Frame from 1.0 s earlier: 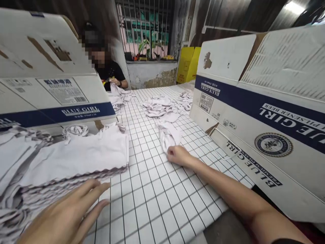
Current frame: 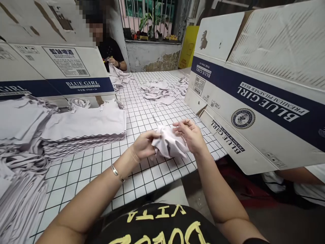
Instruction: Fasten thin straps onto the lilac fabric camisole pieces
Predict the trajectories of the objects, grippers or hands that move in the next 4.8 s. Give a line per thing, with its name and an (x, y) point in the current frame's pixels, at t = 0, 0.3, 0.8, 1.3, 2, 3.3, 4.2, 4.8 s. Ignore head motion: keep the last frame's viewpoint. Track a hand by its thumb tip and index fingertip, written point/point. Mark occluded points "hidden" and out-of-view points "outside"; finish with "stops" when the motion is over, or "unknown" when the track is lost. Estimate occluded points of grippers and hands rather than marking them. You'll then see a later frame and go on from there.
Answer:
lilac camisole with thin straps: (168, 143) (166, 137) (165, 129) (164, 138) (160, 135) (171, 117) (196, 79) (162, 149)
left hand: (162, 136)/(166, 136) (157, 124)/(164, 126) (143, 112)/(150, 115) (142, 121)/(149, 121) (151, 113)/(154, 116) (140, 121)/(141, 118) (176, 98)/(175, 100) (158, 181)/(160, 179)
right hand: (180, 123)/(181, 125) (189, 133)/(187, 134) (193, 119)/(194, 122) (188, 122)/(190, 125) (171, 131)/(169, 132) (204, 105)/(200, 104) unknown

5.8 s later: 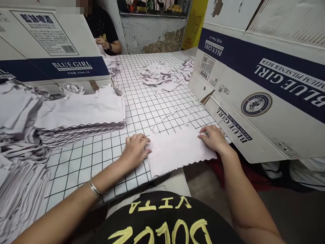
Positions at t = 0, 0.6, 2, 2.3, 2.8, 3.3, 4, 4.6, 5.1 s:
lilac camisole with thin straps: (179, 149) (174, 147) (170, 155) (175, 154) (175, 154) stops
right hand: (196, 133)/(198, 134) (152, 102)/(151, 101) (176, 145)/(174, 143) (177, 136)/(178, 133) (172, 139)/(172, 139) (172, 141)/(170, 141) (173, 141)/(170, 142) (173, 141)/(170, 142) (165, 140)/(166, 138)

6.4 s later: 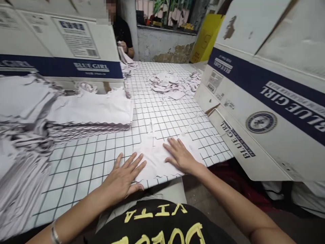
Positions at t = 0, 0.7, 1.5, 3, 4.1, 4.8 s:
lilac camisole with thin straps: (165, 158) (167, 152) (171, 159) (168, 158) (169, 158) (179, 161)
left hand: (145, 186)/(150, 163) (202, 183)/(204, 163) (205, 142)/(207, 143) (184, 150)/(182, 151) (185, 150)/(181, 150) (146, 155)/(138, 156)
right hand: (168, 149)/(166, 137) (189, 106)/(190, 106) (203, 164)/(197, 160) (188, 145)/(189, 145) (183, 145)/(184, 146) (207, 152)/(208, 148)

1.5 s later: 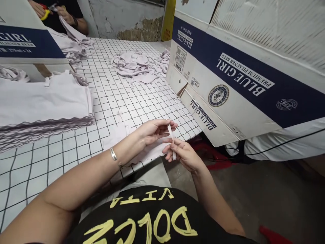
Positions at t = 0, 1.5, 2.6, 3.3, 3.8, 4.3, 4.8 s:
lilac camisole with thin straps: (142, 146) (143, 145) (144, 144) (152, 145) outside (42, 100) (38, 101)
left hand: (172, 122)/(173, 123) (157, 134)/(156, 136) (158, 133)/(155, 135) (109, 147)/(102, 150) outside outside (13, 87)/outside
right hand: (171, 143)/(167, 141) (160, 128)/(161, 128) (155, 129)/(157, 130) (176, 131)/(178, 128) (78, 36)/(78, 33) (72, 95)/(76, 86) (109, 74)/(109, 72)

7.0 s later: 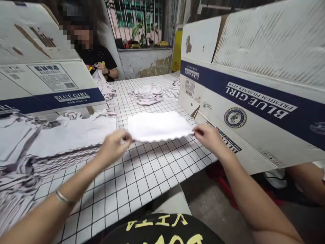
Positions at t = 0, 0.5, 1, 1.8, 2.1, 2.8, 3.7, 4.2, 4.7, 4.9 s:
lilac camisole with thin straps: (160, 127) (159, 157) (160, 169) (158, 170) (156, 178) (155, 174) (154, 174) (157, 173) stops
left hand: (132, 138)/(132, 141) (129, 178)/(133, 175) (146, 198)/(150, 176) (134, 163)/(150, 164) (141, 157)/(146, 157) (140, 144)/(143, 151) (141, 160)/(143, 162) (151, 165)/(149, 166) (148, 167)/(147, 169) (148, 166)/(145, 169)
right hand: (195, 133)/(192, 133) (197, 162)/(193, 158) (164, 145)/(169, 148) (132, 129)/(130, 127) (150, 164)/(148, 164) (149, 169)/(148, 169) (146, 153)/(152, 150) (152, 148)/(157, 141) (146, 162)/(150, 152) (145, 163)/(149, 153)

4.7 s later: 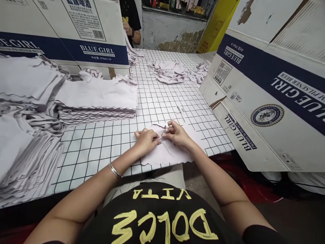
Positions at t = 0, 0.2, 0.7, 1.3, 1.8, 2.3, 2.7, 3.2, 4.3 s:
lilac camisole with thin straps: (170, 149) (170, 149) (170, 149) (168, 146) (166, 149) (161, 150) (163, 149) (165, 147) (161, 147)
left hand: (163, 141)/(160, 142) (163, 140)/(159, 142) (161, 140)/(157, 143) (159, 171)/(164, 156) (146, 176)/(152, 158) (147, 152)/(148, 151) (143, 147)/(143, 150) (124, 171)/(133, 162) (144, 171)/(152, 164)
right hand: (163, 136)/(167, 128) (162, 136)/(167, 129) (163, 137)/(167, 131) (155, 122)/(160, 117) (148, 112)/(150, 112) (172, 144)/(171, 145) (171, 145)/(170, 145) (163, 157)/(158, 156) (153, 150)/(156, 149)

